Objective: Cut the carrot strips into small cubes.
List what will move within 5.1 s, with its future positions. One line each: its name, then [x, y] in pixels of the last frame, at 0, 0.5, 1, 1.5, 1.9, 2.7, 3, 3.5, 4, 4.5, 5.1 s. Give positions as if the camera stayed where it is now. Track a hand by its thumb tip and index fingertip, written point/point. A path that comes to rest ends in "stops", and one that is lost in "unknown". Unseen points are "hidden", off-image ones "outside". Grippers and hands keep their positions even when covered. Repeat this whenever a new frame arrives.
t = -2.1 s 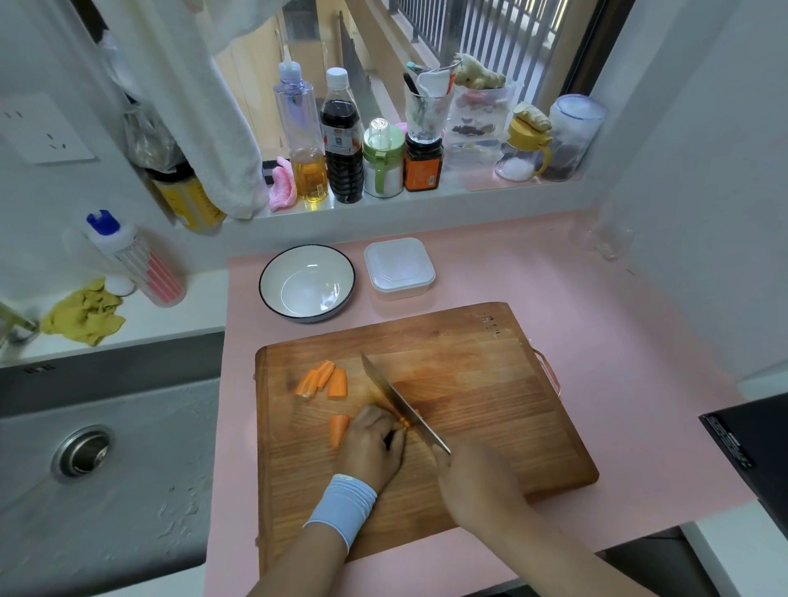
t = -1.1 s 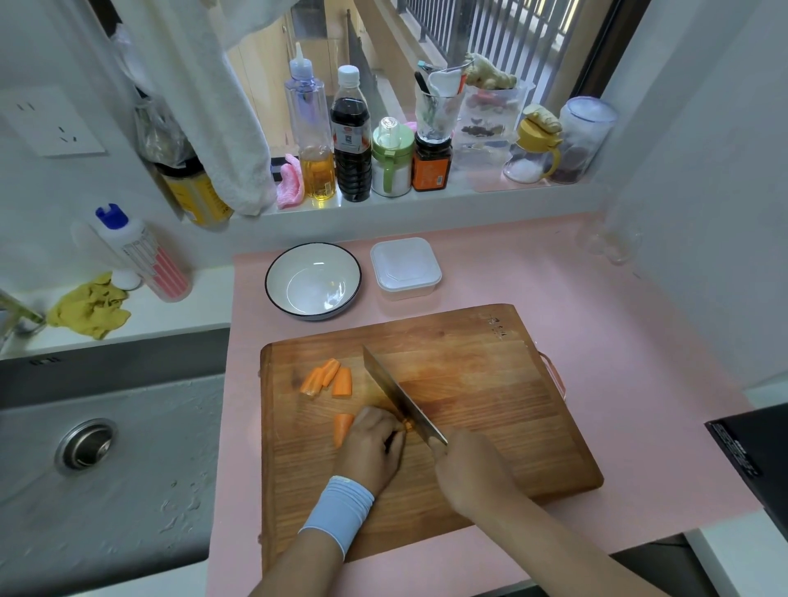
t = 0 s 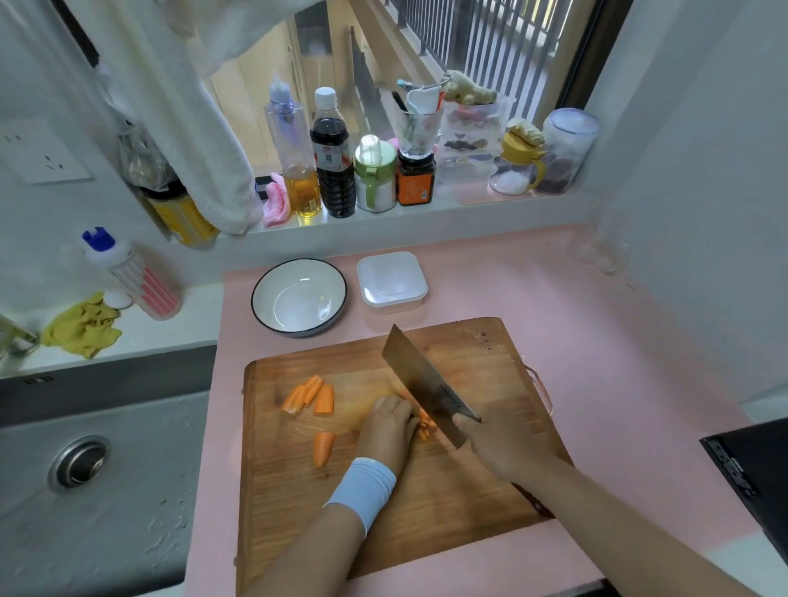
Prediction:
steel cleaver with dark handle: [430, 388] [429, 387] [404, 408] [389, 420] [381, 448] [379, 463] [375, 456] [367, 442] [365, 463] [372, 457] [357, 453]
tapered carrot slice: [323, 448] [326, 446] [330, 444] [367, 452] [382, 462] stops
left hand: [416, 415]/[414, 419] [338, 381]/[346, 391] [334, 441]/[327, 445] [365, 459]/[358, 440] [373, 463]/[376, 461] [371, 465]/[376, 460] [372, 464]/[375, 463] stops
right hand: [457, 411]/[458, 436] [479, 404]/[461, 393] [450, 420]/[434, 412] [419, 448]/[409, 459] [420, 470]/[431, 496] [425, 483]/[424, 487] [424, 480]/[437, 501] [411, 466]/[428, 489] [417, 484]/[411, 484] [424, 481]/[432, 499] [402, 473]/[417, 497]

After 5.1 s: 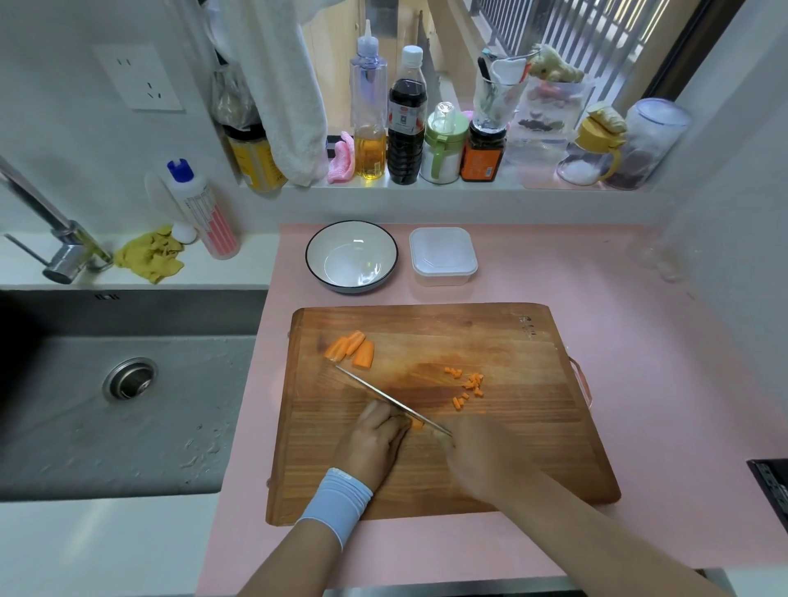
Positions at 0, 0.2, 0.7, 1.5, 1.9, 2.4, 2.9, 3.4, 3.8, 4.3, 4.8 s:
steel cleaver with dark handle: [396, 402] [403, 406] [401, 402] [396, 401] [402, 408] [395, 398] [408, 396] [402, 433] [404, 433] [477, 359] [454, 377]
tapered carrot slice: [415, 422] [414, 423] [416, 424] [413, 422] [412, 426] [408, 424] [412, 413] [421, 409] [420, 399] [419, 410] [423, 415]
left hand: [405, 420]/[407, 423] [406, 422]/[409, 422] [405, 421]/[407, 422] [402, 420]/[403, 425] [402, 423]/[402, 425] [402, 421]/[403, 425] [388, 418]/[396, 416] [422, 410]/[427, 396] [416, 400]/[424, 393] [403, 409]/[411, 408] [416, 427]/[432, 388]
right hand: [439, 429]/[450, 453] [444, 433]/[463, 460] [441, 430]/[457, 456] [435, 430]/[452, 456] [442, 435]/[464, 463] [435, 428]/[453, 453] [448, 416]/[465, 442] [495, 447]/[463, 428] [500, 442]/[468, 426] [506, 397]/[504, 423] [480, 417]/[486, 445]

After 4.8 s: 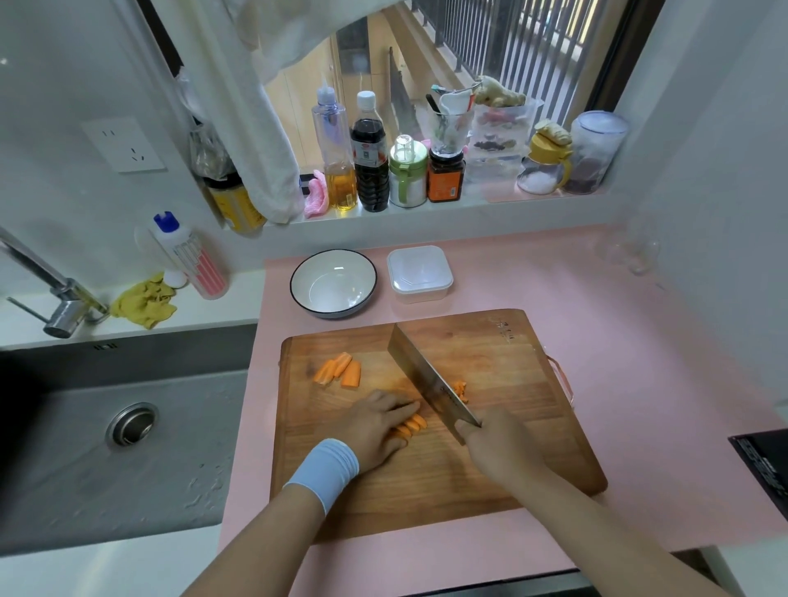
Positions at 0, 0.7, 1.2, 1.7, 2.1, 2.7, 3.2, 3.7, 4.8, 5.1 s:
steel cleaver with dark handle: [432, 385] [414, 407] [417, 411] [415, 410] [412, 415] [409, 433] [407, 409] [404, 424] [405, 425] [398, 418]
tapered carrot slice: [410, 426] [395, 429] [402, 432] [403, 437] [405, 432] [407, 432] [405, 431] [405, 435] [403, 435] [402, 442]
left hand: [405, 438]/[417, 399] [382, 454]/[379, 447] [411, 445]/[402, 422] [387, 447]/[397, 428] [405, 453]/[407, 446] [405, 448]/[399, 453] stops
right hand: [460, 421]/[467, 446] [443, 439]/[444, 464] [445, 440]/[449, 462] [446, 441]/[448, 465] [446, 447]/[447, 464] [445, 453]/[450, 466] [437, 442]/[446, 462] [438, 456]/[449, 478] [439, 458]/[449, 479] [434, 451]/[446, 475]

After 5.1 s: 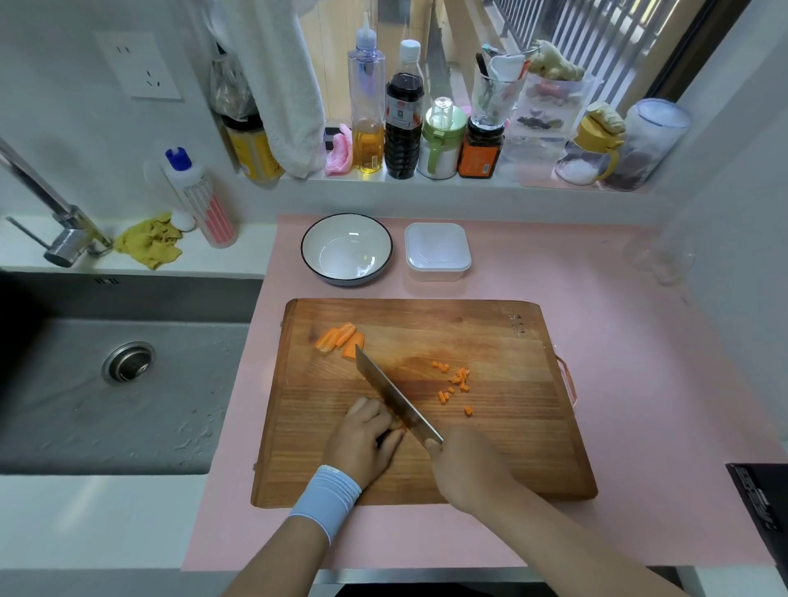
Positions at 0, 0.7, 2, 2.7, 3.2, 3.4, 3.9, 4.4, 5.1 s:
steel cleaver with dark handle: [398, 399] [397, 400] [393, 401] [394, 409] [387, 394] [403, 392] [423, 417] [438, 425] [392, 416]
tapered carrot slice: [398, 422] [397, 419] [397, 423] [401, 416] [397, 429] [398, 424] [429, 396] [440, 392] [423, 401]
left hand: [402, 430]/[393, 434] [400, 426]/[388, 435] [392, 431]/[393, 430] [392, 428]/[393, 430] [393, 426]/[393, 428] [391, 421]/[394, 423] [351, 376]/[374, 380] [401, 385]/[440, 385] [311, 384]/[327, 382]
right hand: [430, 437]/[439, 463] [432, 439]/[437, 460] [426, 440]/[434, 459] [425, 445]/[440, 474] [417, 432]/[424, 455] [430, 424]/[432, 448] [491, 431]/[470, 421] [491, 428]/[463, 418] [425, 442]/[428, 460]

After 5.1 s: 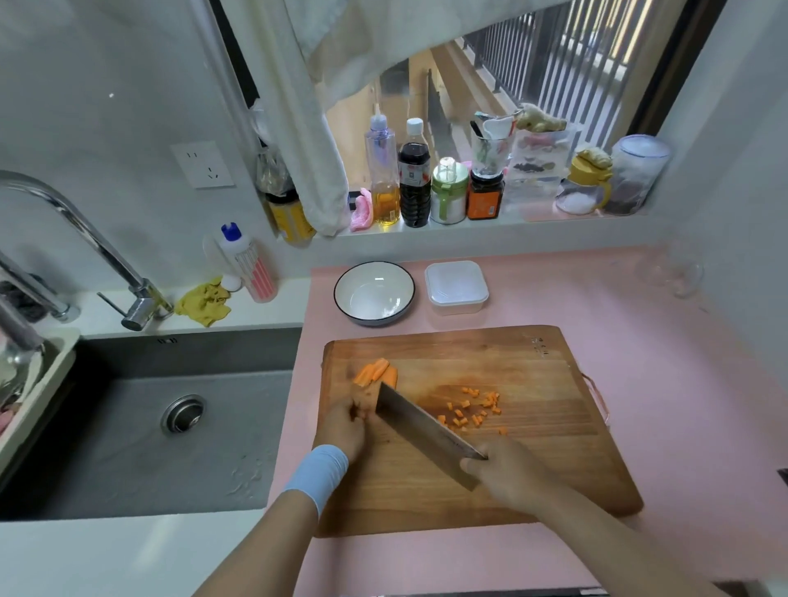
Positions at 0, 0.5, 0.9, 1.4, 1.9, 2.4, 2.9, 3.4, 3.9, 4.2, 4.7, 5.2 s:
steel cleaver with dark handle: [431, 437] [462, 395] [481, 379] [448, 383] [447, 396] [477, 383] [452, 399] [451, 405] [443, 422] [448, 424] [449, 410] [450, 423]
diced carrot pieces: [480, 402] [485, 395] [492, 388] stops
wide carrot slice: [389, 377] [389, 377] [389, 377] [389, 377] [398, 370] [428, 394] [435, 418] [446, 430] stops
left hand: [354, 414]/[368, 412] [368, 394]/[371, 395] [452, 393]/[455, 392] [392, 389]/[401, 385] [391, 374]/[401, 367] [428, 390]/[424, 388] [427, 429]/[433, 404] [441, 434]/[438, 426] [446, 438]/[453, 435] [447, 437]/[454, 433] [449, 438]/[452, 439] [447, 438]/[450, 439]
right hand: [464, 459]/[469, 477] [487, 425]/[489, 450] [504, 411]/[502, 439] [471, 414]/[471, 438] [468, 427]/[463, 449] [500, 414]/[497, 438] [475, 428]/[476, 451] [482, 430]/[487, 453] [490, 447]/[483, 452] [497, 444]/[493, 455] [487, 432]/[495, 450] [487, 441]/[489, 450]

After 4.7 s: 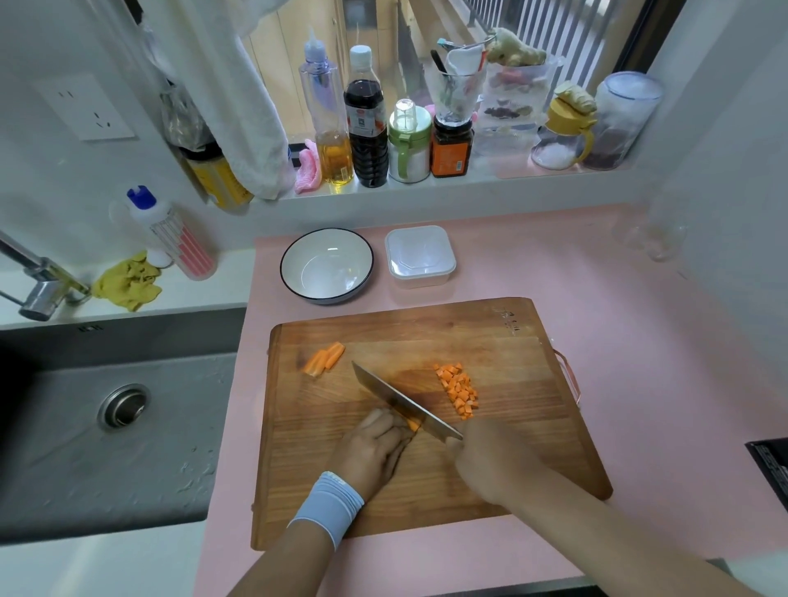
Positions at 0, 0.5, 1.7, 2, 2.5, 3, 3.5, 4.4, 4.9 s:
steel cleaver with dark handle: [408, 405] [408, 422] [402, 412] [409, 418] [399, 408] [408, 419] [395, 407] [380, 445] [379, 429]
wide carrot slice: [414, 423] [409, 423] [410, 427] [410, 428] [411, 429] [410, 436] [409, 437] [378, 422] [366, 388]
left hand: [409, 433]/[412, 434] [407, 434]/[410, 434] [407, 434]/[409, 436] [408, 433]/[410, 435] [408, 431]/[406, 436] [408, 434]/[407, 436] [407, 433]/[407, 435] [369, 398]/[372, 388] [366, 395]/[364, 399]
right hand: [449, 430]/[458, 448] [449, 442]/[452, 449] [445, 442]/[457, 459] [451, 448]/[459, 464] [439, 437]/[459, 461] [449, 452]/[461, 475] [435, 435]/[451, 452] [479, 459]/[439, 447] [481, 448]/[445, 434]

